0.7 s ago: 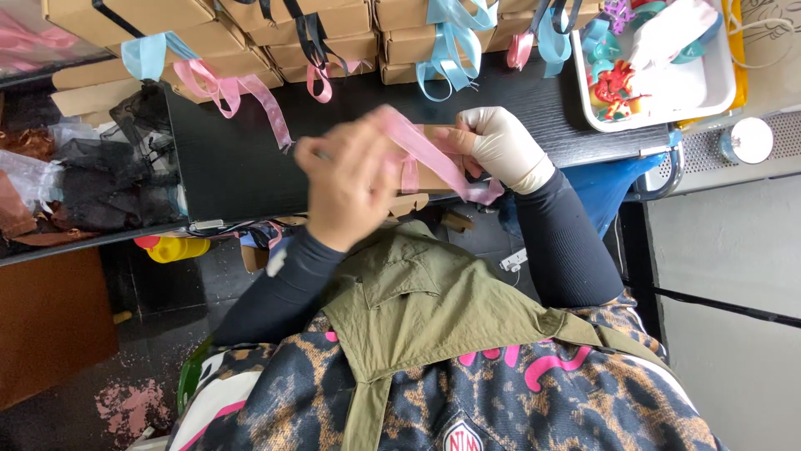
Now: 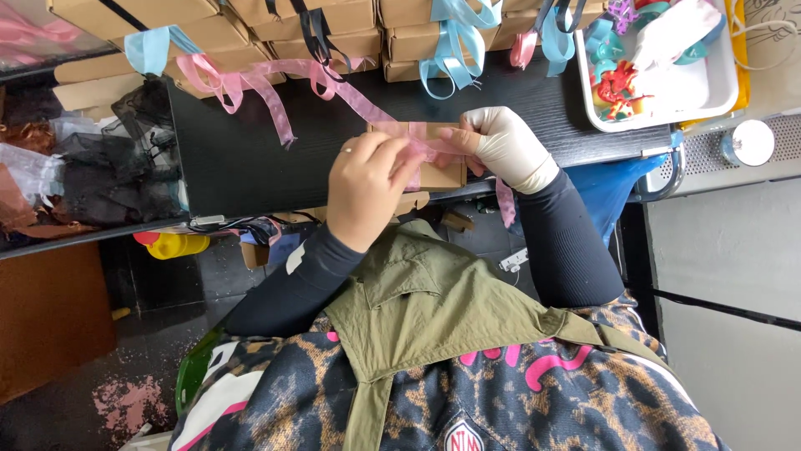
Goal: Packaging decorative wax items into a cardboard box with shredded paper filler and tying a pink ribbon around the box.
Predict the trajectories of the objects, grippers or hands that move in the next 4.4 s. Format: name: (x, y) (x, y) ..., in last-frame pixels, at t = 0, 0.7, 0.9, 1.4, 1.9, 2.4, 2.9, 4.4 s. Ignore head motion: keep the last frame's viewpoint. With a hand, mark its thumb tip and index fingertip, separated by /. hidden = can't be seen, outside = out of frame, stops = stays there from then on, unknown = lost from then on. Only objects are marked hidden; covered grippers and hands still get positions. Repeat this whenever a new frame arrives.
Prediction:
sheer pink ribbon: (419, 145) (424, 150) (423, 142) (422, 144) (424, 138) (427, 146) (427, 152) (419, 164)
left hand: (417, 158)/(404, 146) (427, 162)/(407, 163) (421, 153)/(411, 156) (422, 155)/(416, 154) (423, 144)/(413, 148) (424, 145)/(413, 150) (420, 146)/(411, 150) (378, 166)/(357, 170)
right hand: (445, 132)/(471, 153) (472, 100)/(485, 99) (461, 129)/(489, 105) (422, 179)/(430, 157) (429, 159)/(441, 155) (423, 191)/(439, 161) (489, 284)/(487, 266) (454, 164)/(446, 147)

